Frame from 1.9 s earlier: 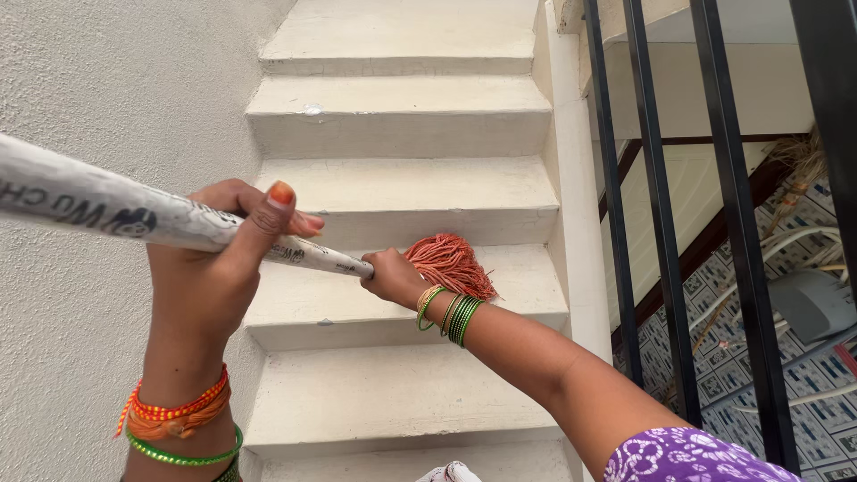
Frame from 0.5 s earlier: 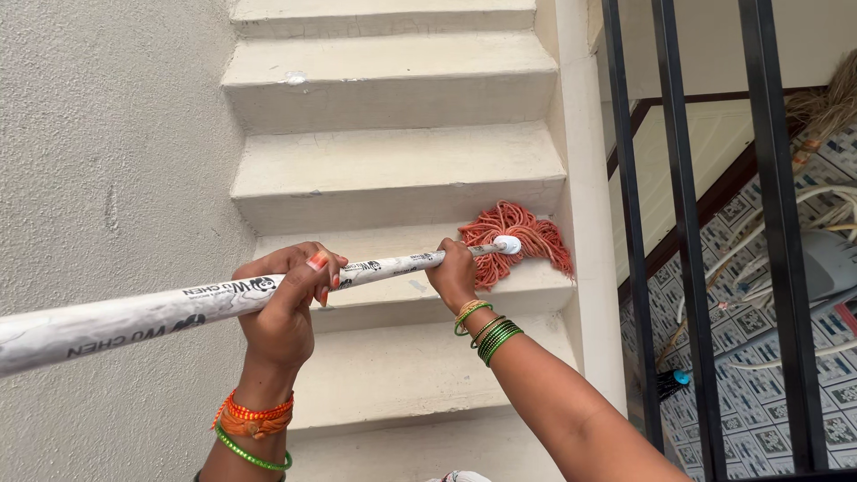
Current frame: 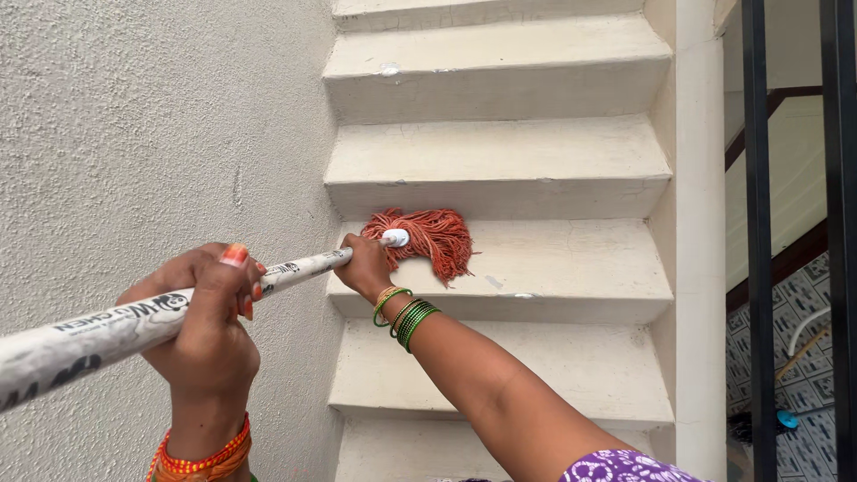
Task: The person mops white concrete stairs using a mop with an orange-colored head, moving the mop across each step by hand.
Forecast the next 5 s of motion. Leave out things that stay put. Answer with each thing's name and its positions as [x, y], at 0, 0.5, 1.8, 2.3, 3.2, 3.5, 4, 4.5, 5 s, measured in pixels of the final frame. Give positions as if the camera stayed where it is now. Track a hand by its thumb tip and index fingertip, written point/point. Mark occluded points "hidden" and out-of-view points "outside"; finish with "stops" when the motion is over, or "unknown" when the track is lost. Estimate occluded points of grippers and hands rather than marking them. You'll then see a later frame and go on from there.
white-handled mop with orange string head: [300, 269] [267, 295] [534, 240] [535, 260] [555, 256] [556, 246] [528, 265] [390, 261] [302, 274]
left hand: [231, 257]/[245, 281] [156, 259]/[190, 304] [551, 226]/[562, 239] [565, 224]/[584, 254] [590, 214]/[567, 266] [620, 207]/[590, 252] [547, 252]/[530, 291] [395, 238]/[373, 292] [263, 238]/[251, 290]
right hand: [340, 254]/[347, 250] [314, 294]/[322, 284] [564, 252]/[570, 246] [558, 278]/[567, 281] [556, 263]/[562, 267] [551, 255]/[557, 258] [532, 247]/[543, 261] [403, 254]/[406, 254] [314, 278]/[316, 263]

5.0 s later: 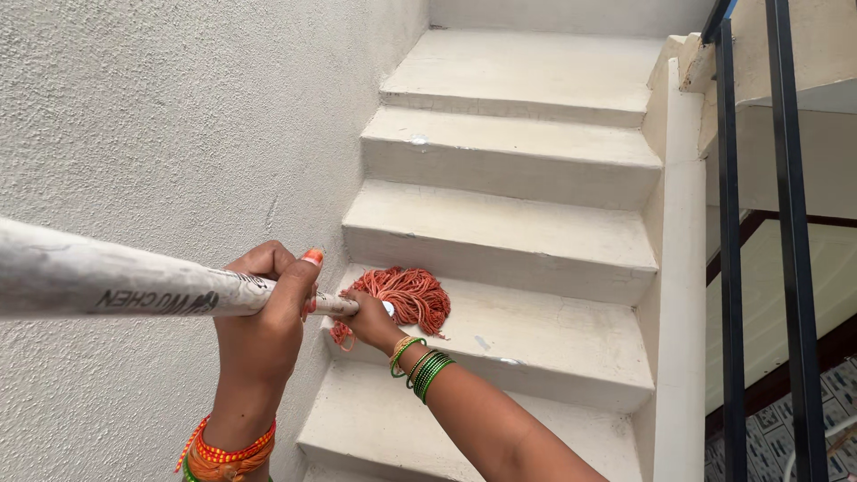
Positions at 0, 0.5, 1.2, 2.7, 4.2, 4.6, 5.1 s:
white-handled mop with orange string head: [329, 305] [323, 317] [494, 307] [412, 240] [575, 267] [706, 255] [846, 307]
left hand: [315, 260]/[299, 299] [245, 267]/[244, 292] [466, 269]/[475, 288] [479, 170]/[457, 198] [535, 270]/[530, 274] [651, 266]/[648, 264] [780, 314]/[777, 311]
right hand: [334, 317]/[338, 304] [372, 334]/[382, 324] [544, 336]/[551, 326] [378, 260]/[388, 266] [676, 222]/[684, 261] outside outside

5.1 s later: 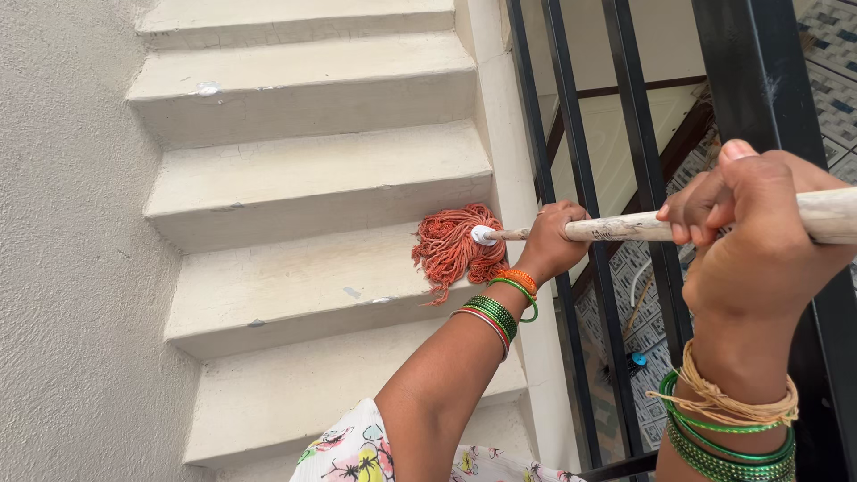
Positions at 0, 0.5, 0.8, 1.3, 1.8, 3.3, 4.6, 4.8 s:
white-handled mop with orange string head: [616, 228] [548, 246] [473, 252] [354, 296] [484, 257] [418, 284] [618, 297] [615, 271]
left hand: [589, 231]/[587, 228] [532, 255]/[526, 257] [457, 259]/[450, 266] [336, 297]/[330, 302] [464, 257]/[458, 263] [397, 287]/[389, 292] [575, 291]/[576, 283] [570, 268]/[566, 264]
right hand: [735, 160]/[715, 235] [621, 201]/[632, 242] [535, 211]/[546, 246] [401, 265]/[409, 296] [554, 203]/[558, 261] [477, 255]/[487, 281] [748, 286]/[736, 351] [778, 259]/[755, 325]

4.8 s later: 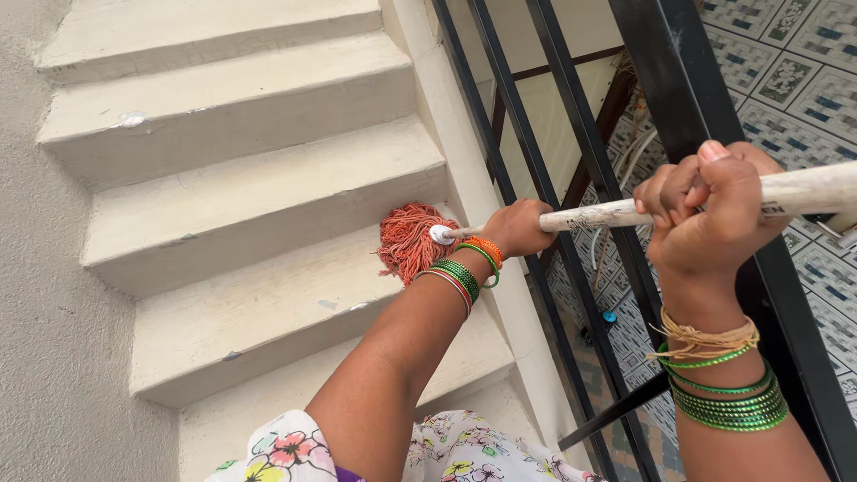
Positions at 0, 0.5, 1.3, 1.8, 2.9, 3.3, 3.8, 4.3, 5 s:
white-handled mop with orange string head: [592, 216] [474, 149] [335, 200] [356, 290] [257, 367] [76, 471] [173, 432] [360, 339] [114, 440]
left hand: [553, 232]/[549, 230] [484, 192]/[468, 196] [291, 132]/[282, 153] [287, 284]/[280, 323] [113, 420]/[103, 470] outside outside [297, 366]/[300, 362] outside
right hand: [715, 150]/[709, 213] [475, 18]/[505, 67] [336, 206]/[344, 204] [387, 284]/[398, 280] [316, 325]/[317, 319] [159, 421]/[157, 411] [274, 374]/[280, 363] [423, 301]/[425, 295] [211, 390]/[209, 385]

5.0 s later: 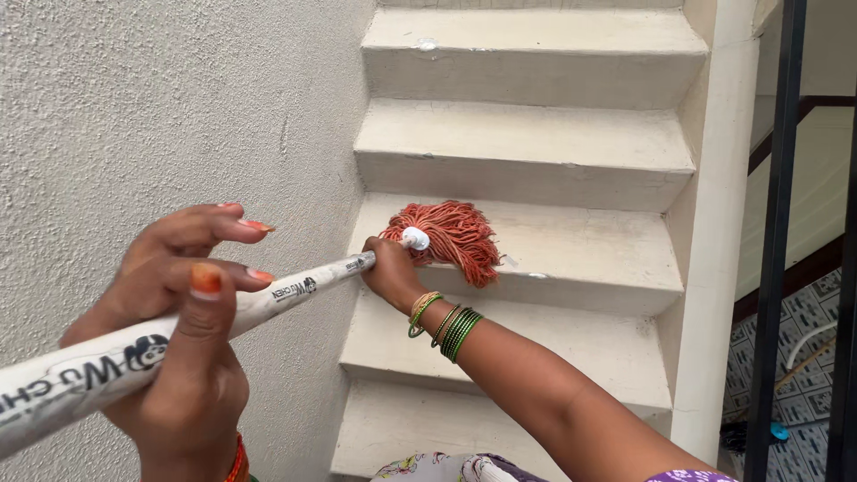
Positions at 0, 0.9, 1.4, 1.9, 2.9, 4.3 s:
white-handled mop with orange string head: [315, 280] [339, 277] [423, 287] [388, 262] [249, 235] [457, 295]
left hand: [223, 261]/[252, 287] [306, 208]/[312, 228] [405, 240]/[402, 253] [376, 191]/[358, 230] [108, 177]/[107, 205] [387, 303]/[404, 295]
right hand: [365, 263]/[365, 258] [387, 304]/[386, 290] [469, 319]/[479, 311] [430, 286]/[438, 286] [325, 250]/[333, 247] [518, 304]/[525, 289]

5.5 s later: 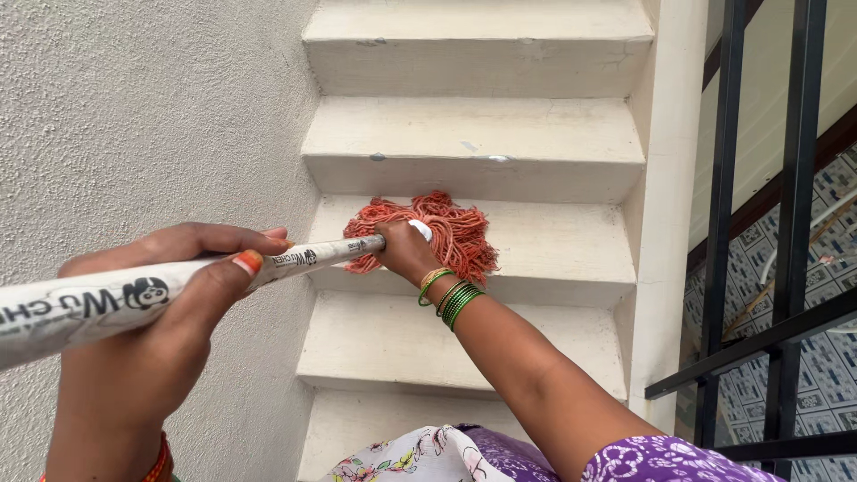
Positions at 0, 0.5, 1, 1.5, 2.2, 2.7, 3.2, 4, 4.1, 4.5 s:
white-handled mop with orange string head: [321, 254] [475, 258] [306, 268] [208, 299] [440, 221] [396, 214] [440, 205] [445, 198] [437, 195] [482, 200]
left hand: [250, 260]/[263, 239] [421, 272]/[434, 260] [215, 304]/[217, 292] [61, 315]/[79, 267] [348, 188]/[361, 204] [232, 162]/[247, 213] [341, 153]/[345, 205] [357, 141]/[352, 190] [331, 114]/[336, 165] [450, 158]/[436, 197]
right hand: [373, 247]/[377, 240] [535, 253]/[543, 247] [374, 246]/[378, 241] [296, 287]/[299, 280] [523, 226]/[528, 217] [453, 231]/[455, 220] [495, 210]/[506, 208] [501, 205]/[507, 203] [506, 213]/[511, 210] [518, 194]/[526, 197]

